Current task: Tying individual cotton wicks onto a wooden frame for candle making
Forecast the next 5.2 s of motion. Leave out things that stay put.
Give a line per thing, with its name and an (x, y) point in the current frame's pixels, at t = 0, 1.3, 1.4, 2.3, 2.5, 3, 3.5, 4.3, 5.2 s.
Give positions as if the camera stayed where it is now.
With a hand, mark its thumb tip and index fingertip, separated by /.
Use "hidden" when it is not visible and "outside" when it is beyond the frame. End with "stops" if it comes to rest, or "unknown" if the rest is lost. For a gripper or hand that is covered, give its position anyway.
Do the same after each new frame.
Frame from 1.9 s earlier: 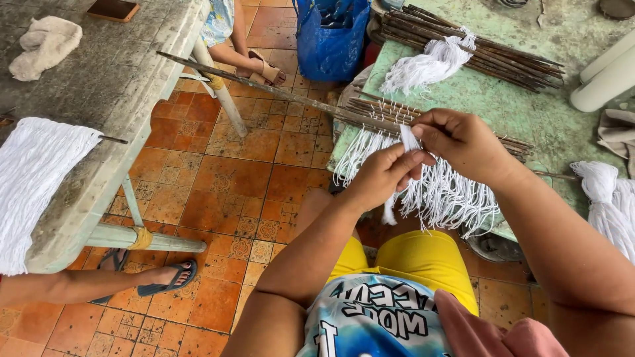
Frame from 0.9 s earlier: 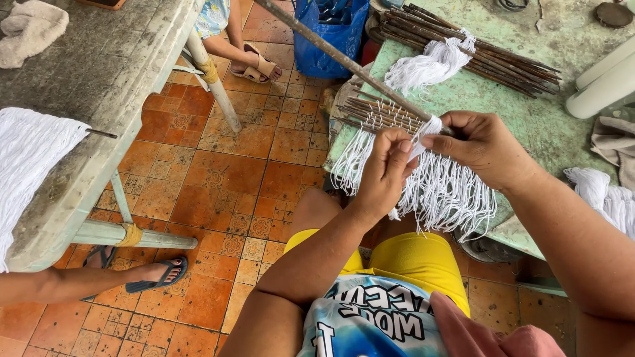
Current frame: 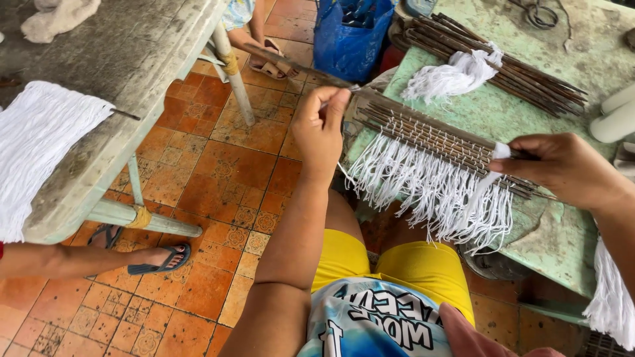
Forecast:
long wooden stick: (382, 101) (393, 68) (379, 61) (216, 118) (228, 141) (270, 139) (281, 128) (317, 104) (302, 110)
bunch of white cotton wicks: (492, 174) (488, 148) (474, 150) (305, 171) (310, 194) (348, 204) (364, 202) (381, 163) (381, 189)
left hand: (345, 95)/(341, 96) (392, 154)/(392, 150) (442, 159)/(444, 138) (269, 153)/(263, 142) (243, 153)/(246, 153) (201, 122)/(207, 121) (229, 128)/(227, 115) (380, 170)/(375, 157) (240, 99)/(241, 100)
right hand: (498, 173)/(530, 182) (494, 143)/(511, 154) (481, 140)/(506, 151) (312, 160)/(323, 164) (315, 186)/(330, 192) (355, 192)/(365, 201) (372, 190)/(393, 196) (382, 163)/(394, 172) (389, 175)/(414, 182)

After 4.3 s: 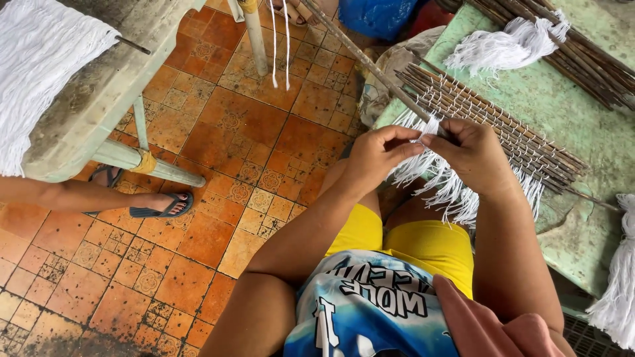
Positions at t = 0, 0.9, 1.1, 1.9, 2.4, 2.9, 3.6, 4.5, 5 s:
long wooden stick: (362, 60) (344, 65) (339, 59) (355, 37) (352, 43) (341, 53) (338, 59) (345, 39) (340, 49)
bunch of white cotton wicks: (425, 139) (419, 167) (422, 163) (429, 126) (422, 128) (412, 149) (415, 150) (407, 122) (407, 123)
left hand: (424, 146)/(419, 131) (274, 41)/(274, 43) (288, 73)/(292, 59) (418, 138)/(418, 126) (414, 132)/(417, 122) (314, 56)/(317, 59) (287, 56)/(290, 46) (404, 122)/(402, 115) (383, 101)/(384, 103)
right hand: (426, 139)/(437, 150) (432, 153)/(459, 165) (434, 152)/(464, 161) (426, 124)/(458, 137) (422, 126)/(450, 140) (423, 135)/(450, 147) (426, 138)/(445, 147) (413, 111)/(423, 116) (415, 118)/(429, 125)

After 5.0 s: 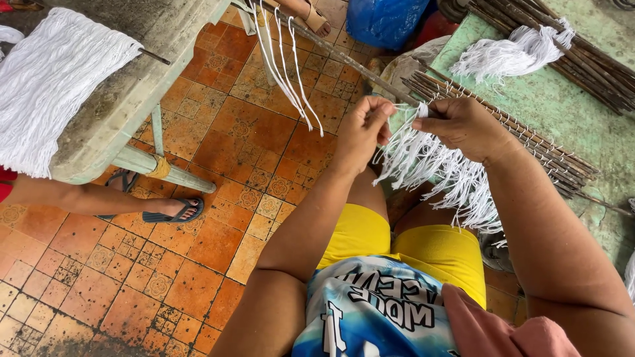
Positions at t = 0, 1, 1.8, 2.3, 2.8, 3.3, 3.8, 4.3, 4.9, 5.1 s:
long wooden stick: (345, 60) (359, 56) (329, 65) (331, 52) (325, 61) (340, 47) (346, 25) (353, 23) (361, 21) (362, 24)
bunch of white cotton wicks: (411, 129) (415, 117) (421, 134) (419, 117) (420, 125) (429, 124) (425, 110) (431, 110) stops
left hand: (388, 108)/(388, 110) (403, 111)/(413, 119) (297, 71)/(309, 65) (362, 152)/(363, 154) (362, 88)/(369, 87) (320, 84)/(324, 65) (411, 124)/(409, 102) (416, 108)/(422, 100) (433, 117)/(425, 114) (431, 112)/(433, 94)
right hand: (418, 124)/(432, 130) (418, 113)/(422, 113) (428, 125)/(449, 129) (419, 109)/(431, 115) (418, 116)/(432, 123) (434, 110)/(439, 116) (434, 94)/(450, 106) (437, 97)/(458, 105) stops

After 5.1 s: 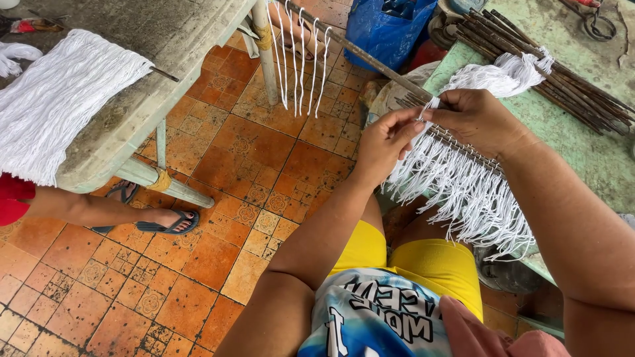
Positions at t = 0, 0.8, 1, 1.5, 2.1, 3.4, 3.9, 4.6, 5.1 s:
long wooden stick: (357, 51) (350, 62) (355, 62) (351, 61) (360, 67) (363, 59) (365, 49) (381, 39) (364, 58)
bunch of white cotton wicks: (423, 124) (433, 136) (436, 135) (436, 131) (445, 142) (444, 130) (445, 128) (465, 124) (450, 129)
left hand: (420, 128)/(423, 112) (334, 74)/(336, 77) (344, 92)/(352, 81) (392, 138)/(397, 122) (356, 87)/(362, 83) (430, 116)/(432, 112) (373, 83)/(377, 84) (420, 135)/(424, 127) (413, 96)/(417, 95)
right hand: (425, 116)/(447, 125) (437, 130)/(454, 136) (440, 128)/(455, 134) (436, 126)/(449, 136) (445, 136)/(456, 146) (447, 125)/(474, 136) (453, 124)/(480, 133) (475, 113)/(492, 118) (461, 128)/(481, 135)

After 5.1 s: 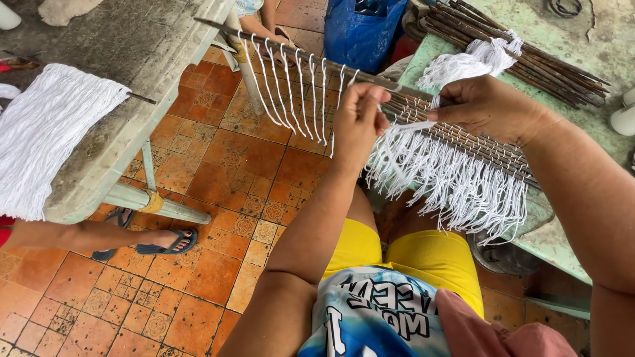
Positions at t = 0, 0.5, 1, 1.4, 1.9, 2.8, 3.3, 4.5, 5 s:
long wooden stick: (327, 64) (342, 43) (337, 42) (322, 50) (344, 37) (335, 41) (325, 42) (325, 37) (347, 18)
bunch of white cotton wicks: (419, 123) (428, 115) (424, 108) (417, 110) (425, 107) (422, 100) (424, 111) (428, 103) (433, 90)
left hand: (378, 95)/(382, 94) (371, 133)/(371, 128) (414, 120)/(417, 106) (397, 102)/(398, 103) (372, 141)/(373, 143) (416, 117)/(418, 111) (377, 98)/(380, 99) (399, 101)/(407, 92) (374, 173)/(360, 188)
right hand: (429, 122)/(449, 126) (438, 104)/(461, 106) (430, 106)/(451, 109) (424, 111)/(451, 116) (441, 95)/(432, 104) (422, 105)/(451, 108) (425, 105)/(448, 112) (435, 94)/(427, 100) (440, 87)/(449, 88)

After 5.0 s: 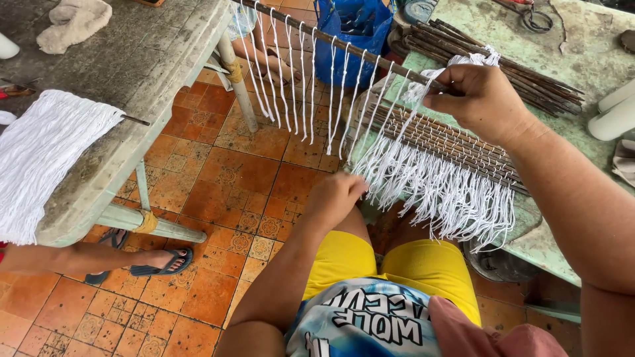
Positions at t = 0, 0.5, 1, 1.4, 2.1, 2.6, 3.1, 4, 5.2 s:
long wooden stick: (332, 41) (339, 37) (330, 44) (323, 50) (339, 41) (327, 48) (321, 49) (333, 49) hidden
bunch of white cotton wicks: (417, 105) (419, 95) (414, 102) (405, 101) (415, 107) (403, 100) (399, 99) (413, 98) hidden
left hand: (365, 186)/(353, 201) (418, 122)/(410, 110) (407, 119)/(408, 117) (383, 107)/(388, 108) (401, 120)/(400, 119) (394, 115)/(395, 116) (385, 115)/(387, 115) (405, 125)/(401, 119) (482, 120)/(461, 84)
right hand: (423, 103)/(432, 103) (427, 104)/(426, 103) (417, 110)/(429, 113) (418, 105)/(422, 106) (432, 94)/(429, 107) (422, 89)/(415, 94) (424, 92)/(405, 75) (433, 76)/(436, 78) unknown

